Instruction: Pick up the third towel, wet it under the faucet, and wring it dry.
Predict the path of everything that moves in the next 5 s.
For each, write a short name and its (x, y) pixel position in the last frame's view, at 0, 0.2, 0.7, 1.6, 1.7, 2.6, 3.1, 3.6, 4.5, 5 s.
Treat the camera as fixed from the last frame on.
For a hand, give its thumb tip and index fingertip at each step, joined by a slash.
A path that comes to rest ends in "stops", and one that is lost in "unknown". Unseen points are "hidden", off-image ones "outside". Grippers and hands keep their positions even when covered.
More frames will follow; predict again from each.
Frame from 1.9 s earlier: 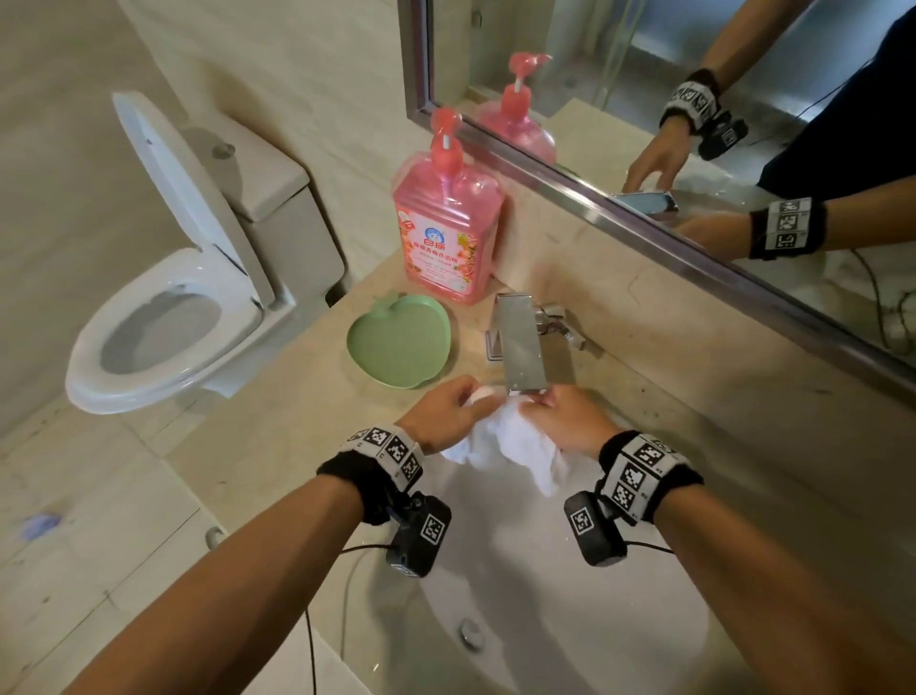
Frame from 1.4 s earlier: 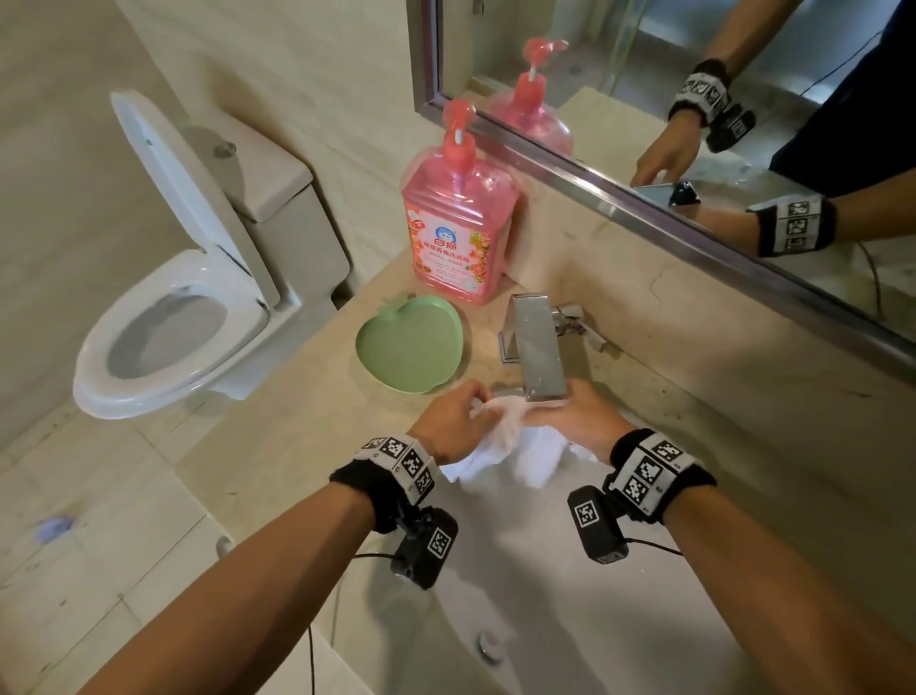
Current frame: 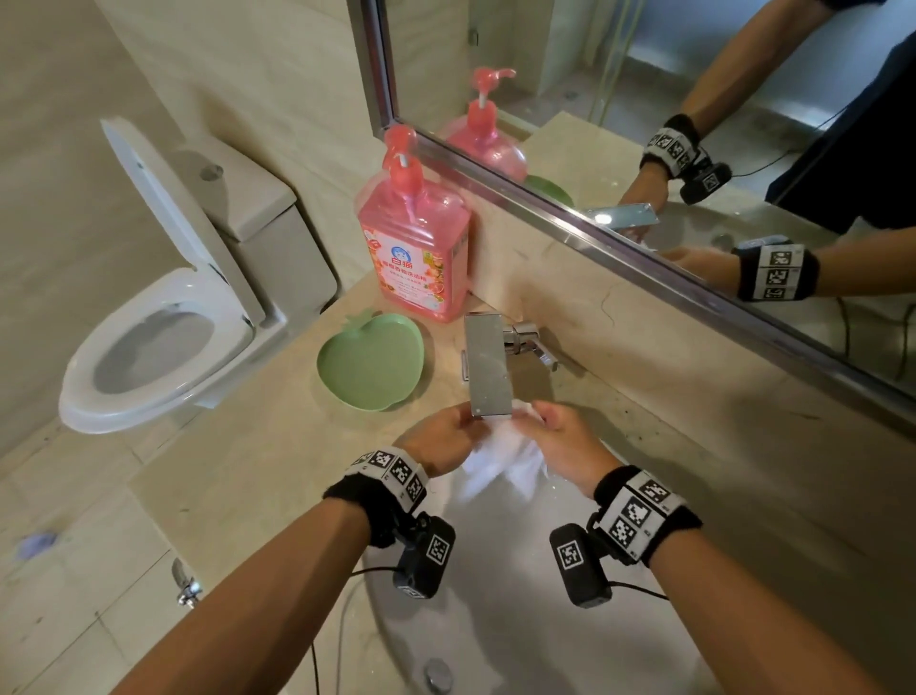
small white towel: (502, 454) (493, 472) (493, 480) (486, 456) (496, 458) (473, 454) (503, 453) (489, 448) (490, 460) (500, 453)
left hand: (487, 425)/(505, 427) (496, 419)/(503, 419) (508, 423)/(506, 424) (472, 435)/(468, 444) (481, 437)/(476, 446) (461, 425)/(460, 425) (506, 427)/(498, 434) (476, 424)/(482, 411) (478, 424)/(473, 425) (495, 423)/(505, 416)
right hand: (511, 413)/(511, 425) (490, 448)/(498, 451) (493, 454)/(491, 446) (494, 414)/(494, 410) (494, 423)/(502, 412) (475, 426)/(468, 425) (500, 456)/(516, 454) (487, 445)/(484, 422) (486, 436)/(485, 439) (496, 445)/(508, 434)

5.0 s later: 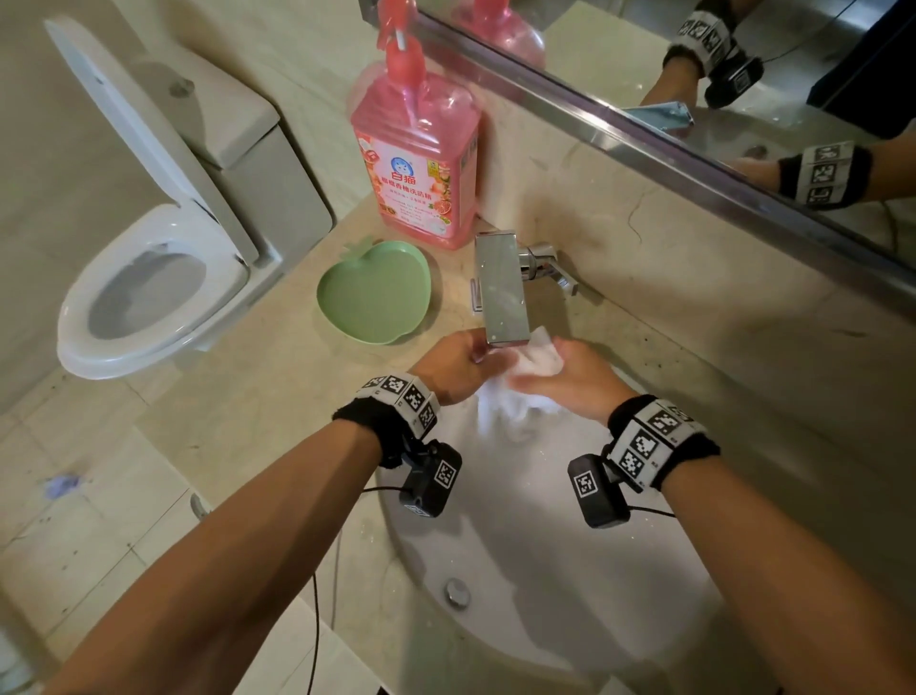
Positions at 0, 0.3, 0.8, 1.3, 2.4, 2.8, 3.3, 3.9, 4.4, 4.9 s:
small white towel: (515, 384) (515, 381) (526, 390) (494, 374) (492, 388) (503, 389) (490, 399) (477, 390) (534, 382) (517, 379)
left hand: (510, 353)/(520, 345) (488, 374)/(498, 350) (517, 350)/(522, 339) (462, 327)/(460, 345) (480, 356)/(478, 375) (499, 379)/(505, 384) (446, 398)/(484, 351) (452, 355)/(422, 363) (493, 356)/(494, 368) (483, 338)/(484, 357)
right hand: (511, 375)/(523, 365) (521, 339)/(510, 333) (531, 365)/(532, 345) (527, 351)/(541, 362) (510, 372)/(498, 362) (491, 402)/(494, 372) (524, 374)/(489, 368) (545, 365)/(531, 356) (589, 349)/(581, 357) (565, 347)/(555, 344)

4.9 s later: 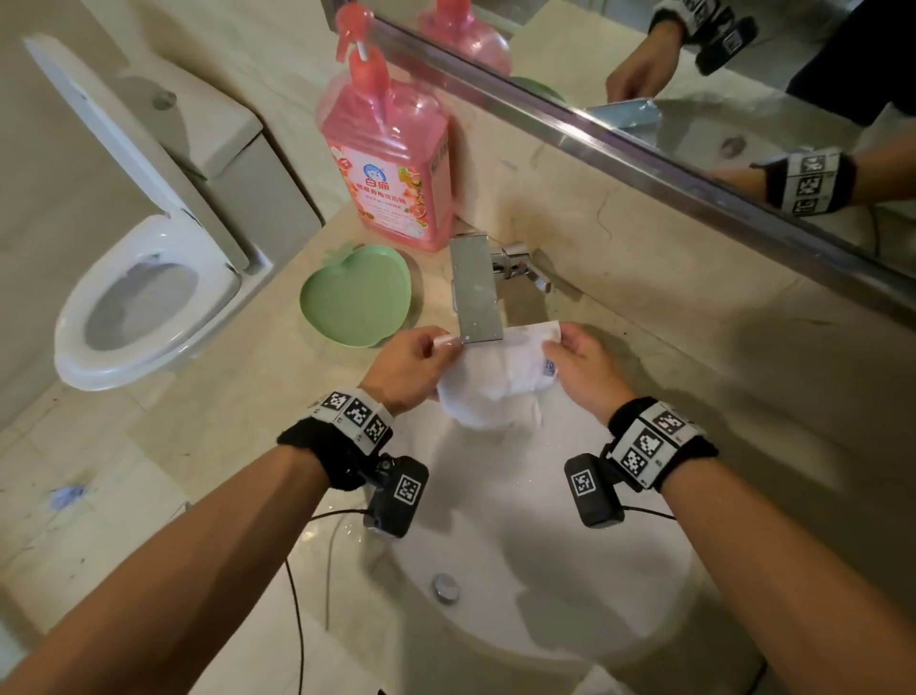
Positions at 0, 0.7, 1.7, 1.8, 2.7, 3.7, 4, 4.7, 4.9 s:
small white towel: (495, 377) (452, 381) (499, 389) (488, 390) (519, 368) (452, 368) (493, 369) (492, 369) (472, 370)
left hand: (459, 339)/(462, 356) (441, 379)/(421, 350) (461, 385)/(471, 356) (453, 366)/(459, 352) (478, 344)/(489, 340) (435, 387)/(432, 345) (466, 356)/(471, 345) (458, 369)/(469, 355) (440, 360)/(444, 345)
right hand: (543, 344)/(532, 342) (487, 331)/(476, 343) (519, 363)/(526, 344) (501, 393)/(502, 357) (552, 334)/(555, 327) (489, 357)/(485, 340) (511, 331)/(503, 319) (505, 364)/(506, 341) (486, 378)/(492, 333)

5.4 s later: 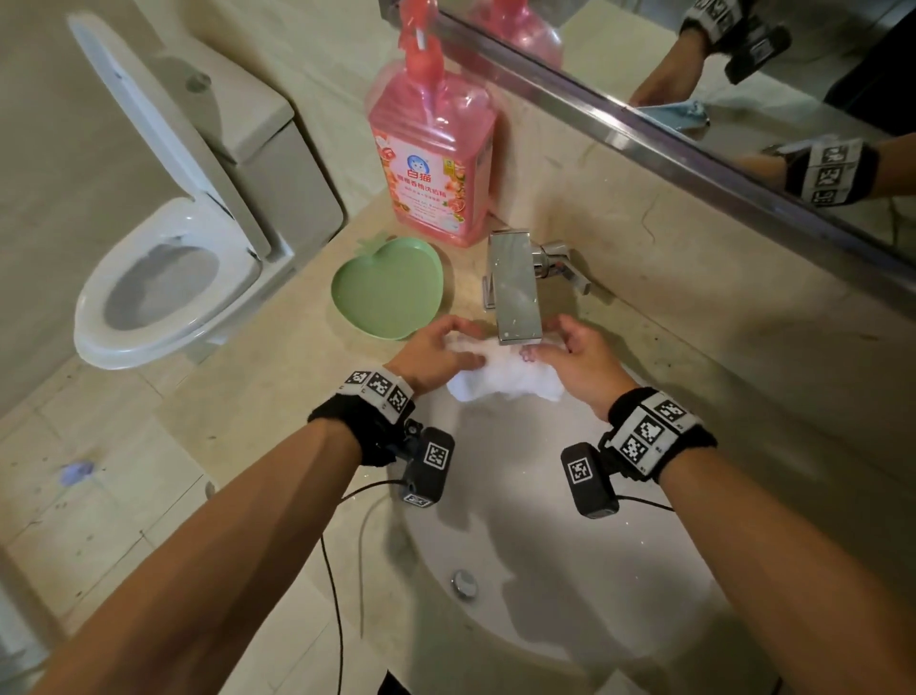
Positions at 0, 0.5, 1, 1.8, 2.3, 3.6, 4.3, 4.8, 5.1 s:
small white towel: (504, 370) (545, 365) (512, 366) (488, 371) (551, 366) (510, 376) (540, 374) (515, 358) (481, 374)
left hand: (484, 363)/(482, 337) (509, 383)/(511, 357) (492, 343)/(489, 339) (468, 357)/(469, 346) (526, 342)/(530, 329) (493, 365)/(478, 346) (504, 379)/(495, 326) (480, 320)/(463, 321) (457, 333)/(441, 329)
right hand: (528, 352)/(529, 336) (540, 382)/(542, 346) (551, 350)/(549, 358) (509, 345)/(507, 338) (561, 313)/(551, 326) (525, 393)/(521, 359) (566, 376)/(552, 344) (537, 327)/(544, 310) (512, 367)/(514, 339)

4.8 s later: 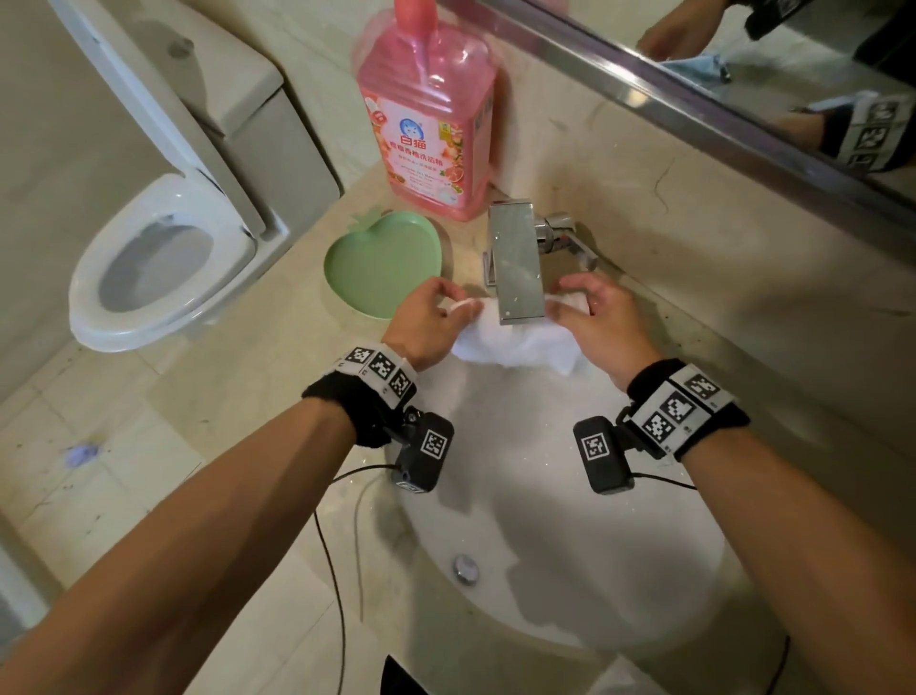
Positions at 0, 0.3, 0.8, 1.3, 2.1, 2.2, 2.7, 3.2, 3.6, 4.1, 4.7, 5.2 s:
small white towel: (517, 338) (482, 355) (471, 348) (531, 355) (523, 354) (521, 362) (519, 357) (520, 355) (505, 364) (483, 337) (491, 351) (506, 358)
left hand: (480, 299)/(463, 300) (455, 312)/(439, 309) (443, 316)/(430, 317) (521, 323)/(519, 317) (511, 367)/(506, 331) (497, 360)/(501, 323) (491, 362)/(485, 348) (499, 362)/(487, 349) (503, 375)/(482, 343) (483, 375)/(475, 336) (490, 337)/(466, 332) (480, 315)/(457, 318)
right hand: (540, 305)/(548, 287) (513, 347)/(516, 318) (499, 329)/(515, 333) (518, 354)/(540, 313) (533, 369)/(549, 348) (518, 370)/(550, 354) (504, 390)/(516, 349) (527, 366)/(529, 348) (517, 372)/(499, 350) (487, 351)/(485, 325) (509, 362)/(522, 353) (528, 326)/(536, 340)

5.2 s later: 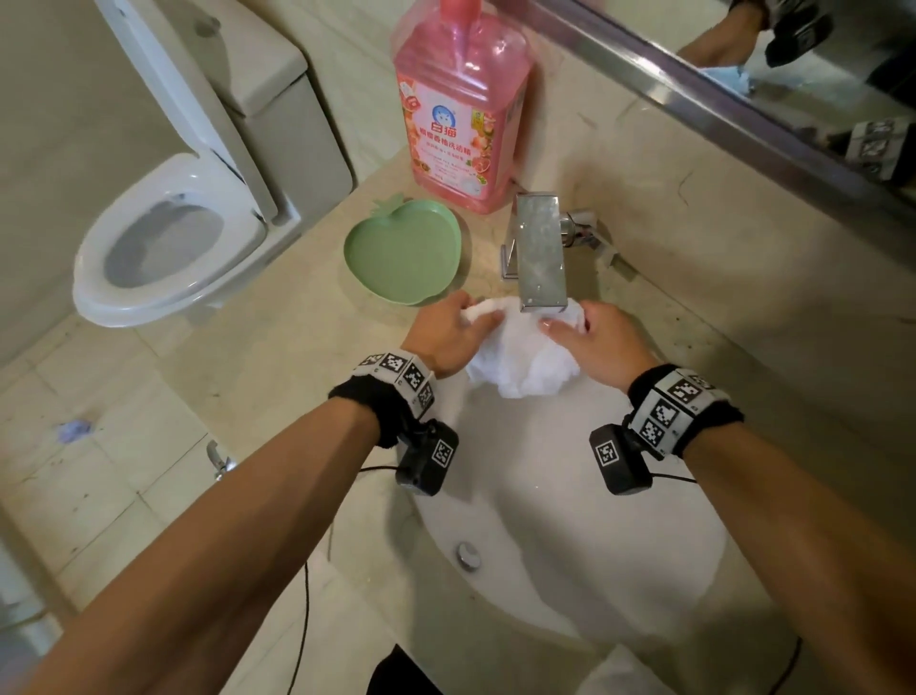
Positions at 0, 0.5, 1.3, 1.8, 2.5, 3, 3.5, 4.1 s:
small white towel: (521, 348) (510, 352) (539, 345) (538, 345) (509, 337) (518, 338) (519, 354) (523, 353)
left hand: (498, 303)/(473, 306) (510, 346)/(501, 334) (519, 341)/(517, 332) (524, 347)/(513, 340) (500, 355)/(496, 326) (510, 325)/(496, 314) (488, 337)/(486, 310) (500, 334)/(492, 342)
right hand: (545, 318)/(551, 332) (517, 344)/(517, 315) (523, 380)/(526, 346) (529, 367)/(537, 358) (511, 354)/(505, 334) (532, 350)/(533, 337) (564, 350)/(556, 308) (569, 356)/(539, 347)

